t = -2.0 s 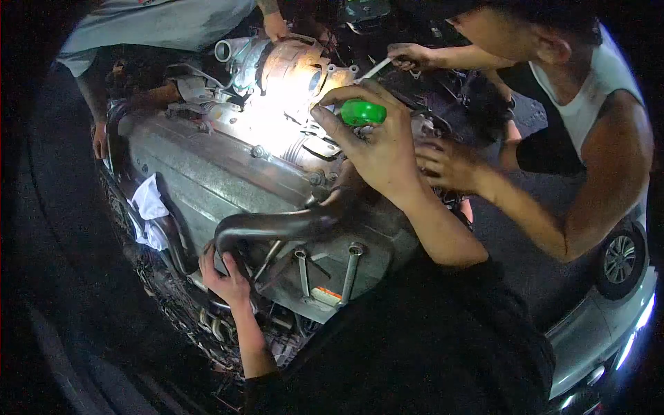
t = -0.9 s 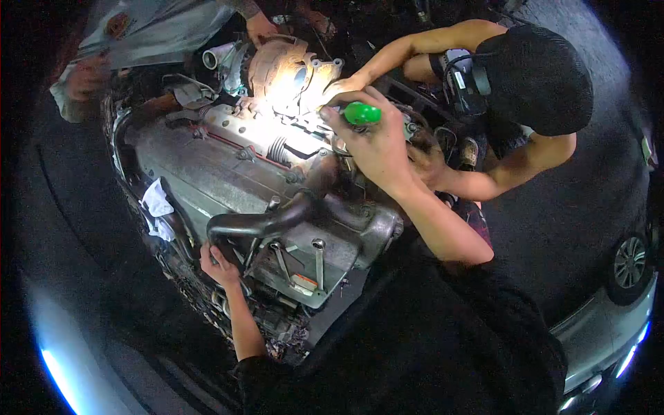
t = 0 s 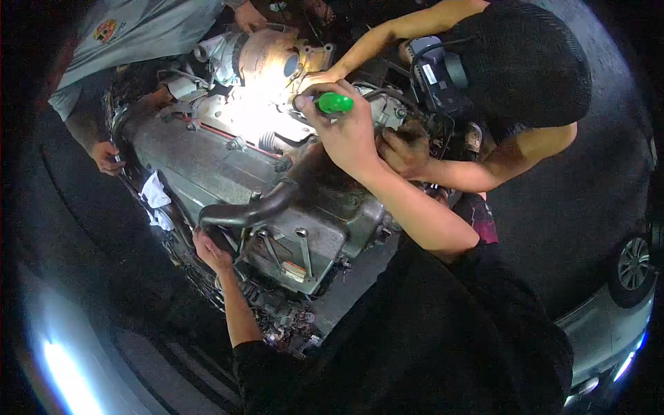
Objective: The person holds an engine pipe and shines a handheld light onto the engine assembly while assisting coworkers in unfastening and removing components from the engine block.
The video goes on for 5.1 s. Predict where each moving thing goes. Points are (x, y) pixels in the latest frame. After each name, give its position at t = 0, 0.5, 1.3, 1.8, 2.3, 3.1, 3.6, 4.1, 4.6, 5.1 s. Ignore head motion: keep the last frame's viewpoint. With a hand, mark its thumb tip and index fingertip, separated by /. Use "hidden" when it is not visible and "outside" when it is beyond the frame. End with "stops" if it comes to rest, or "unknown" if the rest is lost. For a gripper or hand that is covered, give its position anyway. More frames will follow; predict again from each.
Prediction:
green flashlight: (328, 103) (337, 116) (396, 126) (387, 125) (385, 122) (387, 124) (387, 121) (378, 131) (383, 127) (383, 126)
left hand: (204, 235)/(202, 222) (202, 234)/(202, 223) (202, 233)/(200, 223) (202, 233)/(207, 227) (201, 231)/(207, 229) (202, 232)/(210, 233) stops
right hand: (298, 104)/(307, 96) (311, 114)/(319, 105) (364, 124)/(370, 116) (356, 125)/(362, 116) (353, 123)/(361, 112) (356, 125)/(362, 117) (356, 121)/(360, 116) (347, 132)/(353, 121) (350, 128)/(358, 116) unknown

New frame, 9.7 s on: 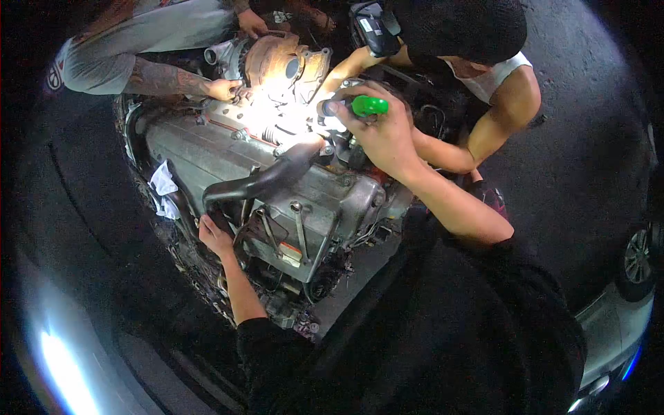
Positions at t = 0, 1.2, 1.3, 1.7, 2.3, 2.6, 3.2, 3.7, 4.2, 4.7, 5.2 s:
right hand: (332, 109)/(340, 97) (341, 110)/(348, 99) (340, 110)/(347, 99) (336, 111)/(342, 104) (335, 111)/(340, 105) (330, 117)/(334, 108) (328, 120)/(334, 114) (331, 117)/(338, 110) (333, 116)/(339, 111) stops

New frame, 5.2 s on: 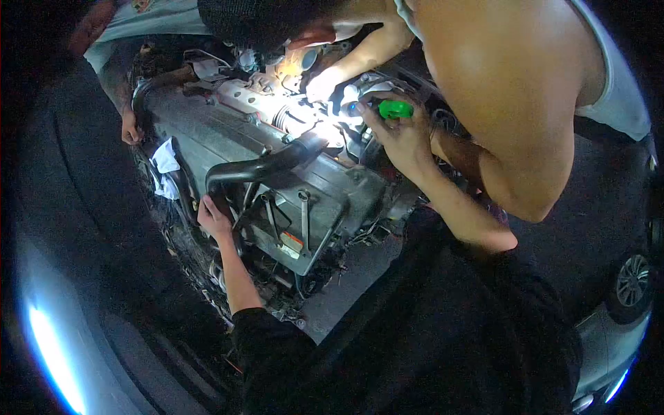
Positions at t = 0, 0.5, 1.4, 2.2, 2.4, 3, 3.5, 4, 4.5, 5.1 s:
green flashlight: (383, 109) (385, 110) (359, 112) (349, 134) (356, 120) (356, 83) (337, 83) (352, 79) (331, 93) (320, 103)
left hand: (205, 193)/(212, 199) (205, 195)/(212, 197) (203, 197)/(205, 194) (202, 198)/(203, 191) (203, 196)/(201, 189) (207, 191)/(205, 187) (206, 194)/(204, 191) (205, 194)/(202, 193) (198, 168)/(187, 163) (199, 159)/(201, 156)
right hand: (358, 108)/(363, 106) (362, 115)/(368, 106) (330, 115)/(337, 106) (321, 132)/(330, 116) (329, 121)/(331, 104) (330, 80)/(342, 77) (315, 84)/(331, 81) (323, 83)/(359, 63) (309, 93)/(319, 86) (302, 101)/(309, 92)

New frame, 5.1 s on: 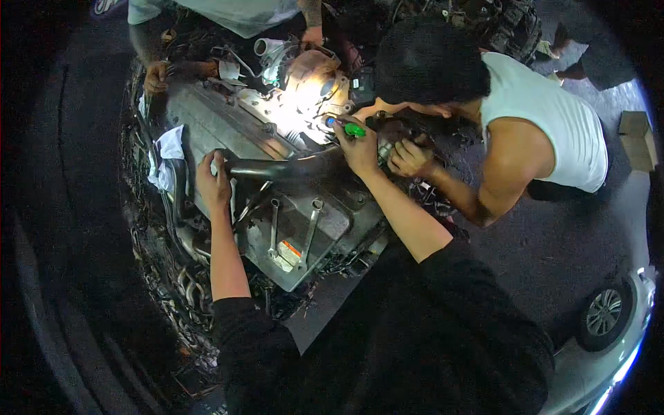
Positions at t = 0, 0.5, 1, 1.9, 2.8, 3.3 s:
left hand: (220, 150)/(217, 149) (258, 216)/(228, 206) (290, 347)/(233, 326) (351, 330)/(302, 334) (301, 289)/(289, 285) (274, 252)/(259, 245)
right hand: (333, 122)/(339, 116) (337, 122)/(343, 117) (341, 120)/(343, 116) (336, 123)/(340, 119) (301, 135)/(300, 127) (232, 172)/(222, 179)

